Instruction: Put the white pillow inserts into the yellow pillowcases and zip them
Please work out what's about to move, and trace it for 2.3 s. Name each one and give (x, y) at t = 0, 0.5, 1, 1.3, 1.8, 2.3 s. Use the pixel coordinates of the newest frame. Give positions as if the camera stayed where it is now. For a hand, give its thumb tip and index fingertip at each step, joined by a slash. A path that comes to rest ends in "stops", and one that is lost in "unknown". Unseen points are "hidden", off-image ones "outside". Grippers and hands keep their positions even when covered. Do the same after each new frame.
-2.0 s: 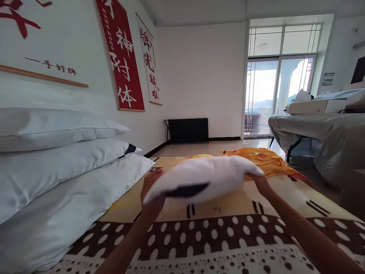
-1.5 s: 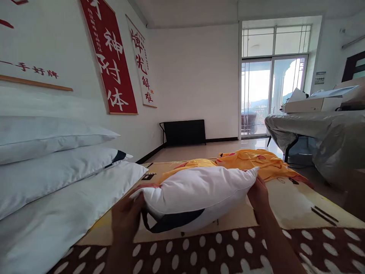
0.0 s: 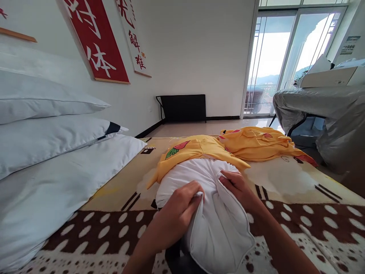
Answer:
white pillow insert with navy trim: (208, 204) (203, 201) (204, 203) (200, 205) (200, 213) (180, 209)
left hand: (203, 196)/(203, 205) (215, 196)/(206, 203) (210, 188)/(198, 203) (209, 190)/(192, 208) (212, 202)/(192, 218) (207, 202)/(194, 216)
right hand: (217, 179)/(230, 189) (209, 192)/(217, 202) outside/(198, 242) outside/(195, 256) (244, 207)/(233, 209) unknown

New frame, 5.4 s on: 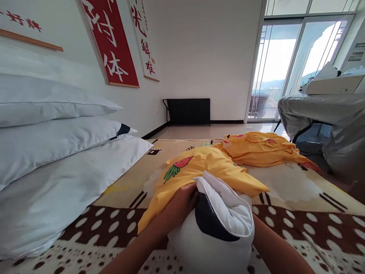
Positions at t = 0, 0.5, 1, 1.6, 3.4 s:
white pillow insert with navy trim: (217, 225) (216, 230) (221, 245) (222, 246) (218, 219)
yellow pillowcase with carrot print: (200, 167) (204, 166) (203, 169) (209, 171) (207, 173)
left hand: (198, 193)/(201, 200) (205, 180)/(206, 179) (208, 182)/(209, 181) (209, 176)/(211, 174) (219, 179)/(221, 176)

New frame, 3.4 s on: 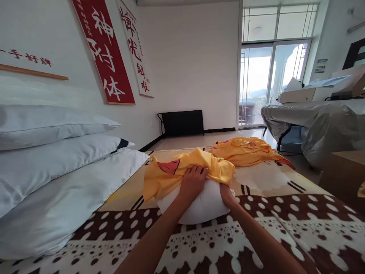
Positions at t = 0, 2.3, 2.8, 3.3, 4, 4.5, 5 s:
white pillow insert with navy trim: (202, 204) (209, 158) (217, 174) (217, 167) stops
yellow pillowcase with carrot print: (191, 169) (230, 133) (236, 176) stops
left hand: (202, 174)/(204, 172) (171, 125)/(177, 115) (191, 162)/(195, 157) (206, 175)/(208, 177) (202, 178)/(203, 181) (208, 182)/(215, 181) (213, 181)/(219, 178)
right hand: (218, 176)/(212, 174) (210, 137)/(206, 125) (230, 187)/(228, 172) (231, 179)/(228, 168) (231, 179)/(228, 168) (230, 179)/(228, 168) (231, 180)/(233, 176)

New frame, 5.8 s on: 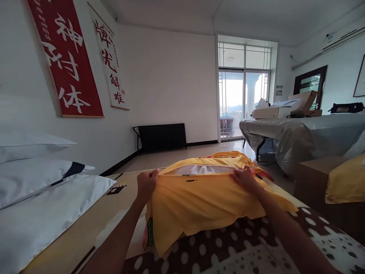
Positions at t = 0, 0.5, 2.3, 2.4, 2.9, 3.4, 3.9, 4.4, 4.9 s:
white pillow insert with navy trim: (200, 171) (173, 206) (173, 228) (168, 233) (160, 255) (162, 273) outside outside (160, 270)
yellow pillowcase with carrot print: (208, 199) (195, 254) (173, 215) (169, 220) (161, 241) (156, 210) (158, 231) (169, 224) (172, 222)
left hand: (158, 169)/(152, 180) (142, 207)/(135, 215) unknown
right hand: (229, 172)/(235, 179) (226, 192)/(231, 189) (247, 173)/(243, 171) (244, 170)/(240, 167) (243, 166)/(240, 167) (252, 148)/(248, 148) (216, 168)/(212, 153) (139, 194)/(151, 186) (155, 187)/(163, 185)

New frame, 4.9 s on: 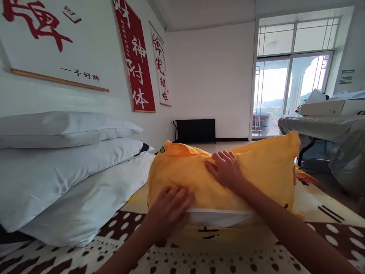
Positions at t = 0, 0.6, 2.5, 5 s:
white pillow insert with navy trim: (217, 218) (219, 214) (223, 242) (194, 215)
yellow pillowcase with carrot print: (222, 190) (219, 195) (204, 203) (178, 171)
left hand: (179, 206)/(187, 195) (199, 222)/(201, 221) (151, 175)/(145, 182) unknown
right hand: (209, 163)/(213, 163) (208, 191)/(199, 184) (295, 155)/(291, 156) (288, 126)/(284, 132)

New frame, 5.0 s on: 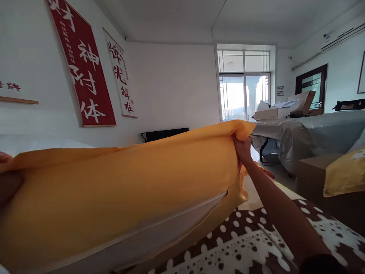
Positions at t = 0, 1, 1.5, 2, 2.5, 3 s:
white pillow insert with navy trim: (154, 237) (164, 218) (162, 204) (178, 208) (194, 212) (180, 226)
yellow pillowcase with carrot print: (134, 194) (163, 202) (165, 174) (169, 188) (162, 205) (171, 215)
right hand: (232, 135)/(232, 140) (224, 200)/(220, 198) (238, 186)/(238, 188) (249, 190)/(239, 184) (213, 180)/(206, 178) (219, 189)/(216, 188)

